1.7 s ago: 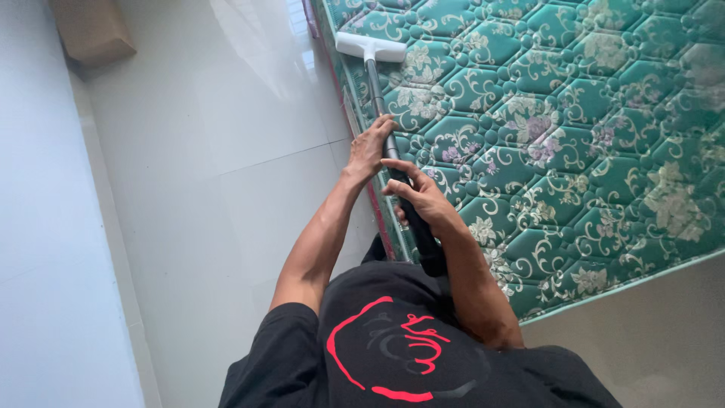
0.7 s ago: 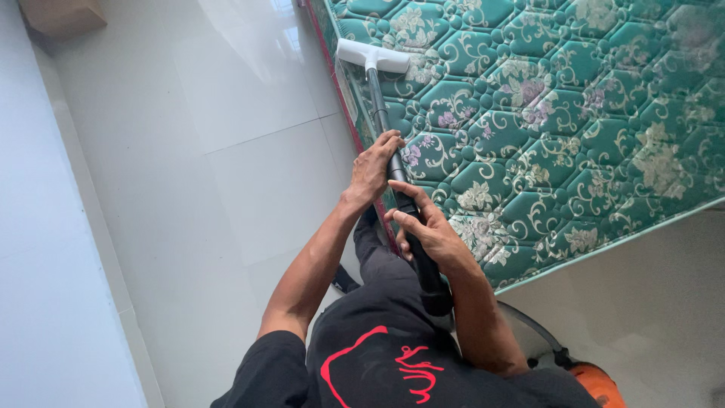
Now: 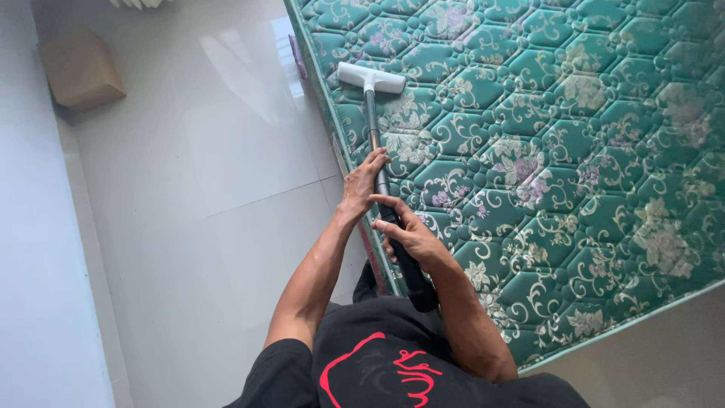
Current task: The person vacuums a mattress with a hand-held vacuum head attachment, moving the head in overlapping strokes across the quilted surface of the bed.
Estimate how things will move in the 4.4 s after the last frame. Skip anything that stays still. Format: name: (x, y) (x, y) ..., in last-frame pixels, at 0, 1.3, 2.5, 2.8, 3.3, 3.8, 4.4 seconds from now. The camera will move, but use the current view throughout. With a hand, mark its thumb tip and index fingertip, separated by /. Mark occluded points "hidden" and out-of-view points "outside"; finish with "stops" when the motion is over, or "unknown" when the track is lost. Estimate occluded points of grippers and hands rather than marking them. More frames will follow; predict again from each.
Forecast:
vacuum wand with white head and black handle: (382, 177) (364, 278) (366, 139) (369, 132) (360, 190) (364, 243) (353, 163)
left hand: (380, 173)/(389, 160) (366, 267)/(376, 250) (366, 135)/(375, 121) (368, 132)/(377, 115) (361, 181)/(370, 165) (362, 233)/(373, 216) (353, 163)/(362, 148)
right hand: (378, 223)/(373, 199) (357, 344)/(354, 307) (361, 179)/(357, 156) (365, 169)/(359, 147) (353, 241)/(348, 214) (361, 306)/(355, 275) (349, 214)/(345, 191)

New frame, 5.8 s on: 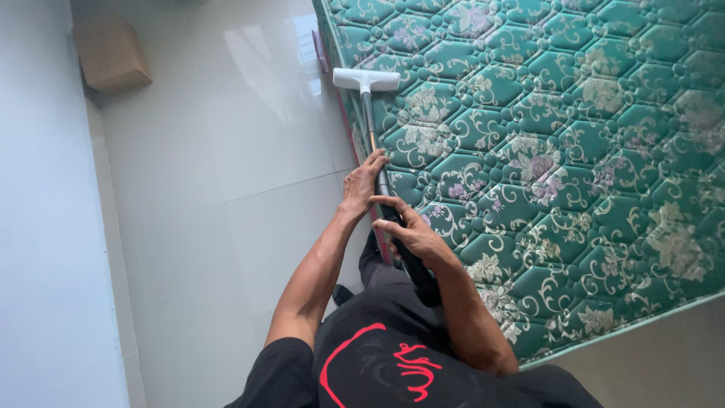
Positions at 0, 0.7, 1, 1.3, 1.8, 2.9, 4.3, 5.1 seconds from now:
vacuum wand with white head and black handle: (382, 177) (384, 163) (377, 113) (383, 71) (389, 72) (403, 214) (414, 99) (379, 220)
left hand: (381, 175)/(390, 158) (381, 163)/(391, 145) (375, 114)/(384, 100) (380, 78)/(389, 62) (383, 82)/(393, 63) (400, 215)/(411, 193) (409, 109)/(424, 91) (378, 224)/(393, 206)
right hand: (377, 224)/(372, 202) (383, 204)/(379, 184) (375, 149)/(372, 132) (380, 97)/(375, 81) (388, 94)/(383, 77) (401, 267)/(398, 233) (401, 129)/(400, 111) (358, 276)/(362, 250)

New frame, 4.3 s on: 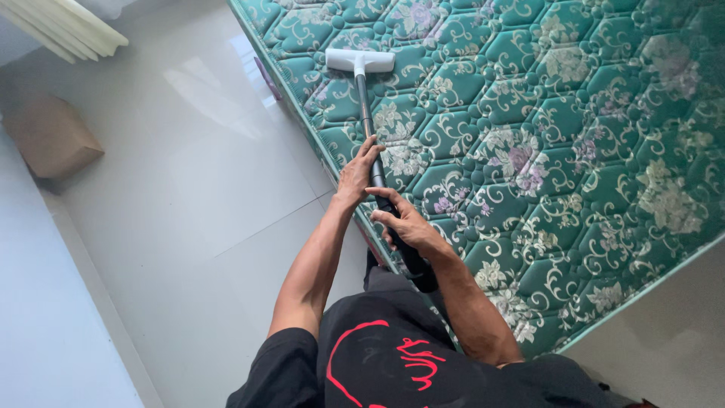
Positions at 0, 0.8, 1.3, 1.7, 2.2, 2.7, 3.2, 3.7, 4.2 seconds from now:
vacuum wand with white head and black handle: (376, 165) (372, 309) (376, 269) (396, 203) (415, 148) (399, 177) (383, 232) (375, 230) (378, 224)
left hand: (374, 168)/(385, 146) (372, 301)/(383, 280) (377, 264)/(387, 244) (393, 204)/(404, 188) (408, 153)/(422, 139) (398, 169)/(391, 153) (395, 229)/(378, 214) (377, 227)/(363, 213) (388, 233)/(368, 207)
right hand: (371, 213)/(365, 189) (364, 391)/(362, 354) (372, 332)/(370, 301) (397, 256)/(394, 230) (420, 193)/(436, 163) (396, 226)/(400, 241) (363, 300)/(377, 310) (356, 304)/(361, 306) (359, 297)/(365, 301)

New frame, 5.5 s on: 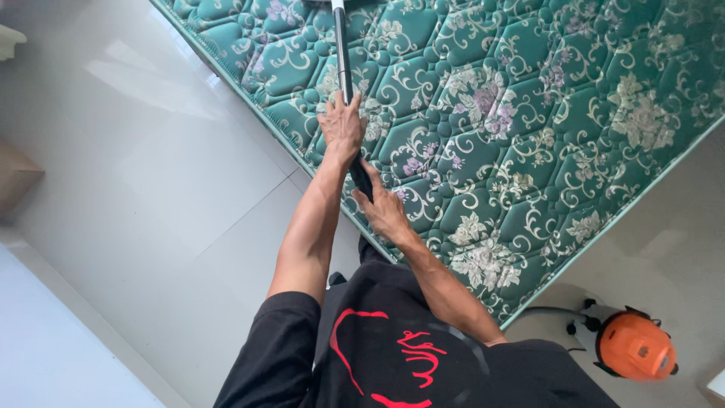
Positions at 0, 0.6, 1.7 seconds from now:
vacuum wand with white head and black handle: (348, 104) (364, 158) (367, 193)
left hand: (363, 120)/(357, 94) (400, 169)/(374, 143) (401, 208)/(379, 177)
right hand: (353, 192)/(365, 159) (371, 259)/(376, 213) (376, 284)/(379, 245)

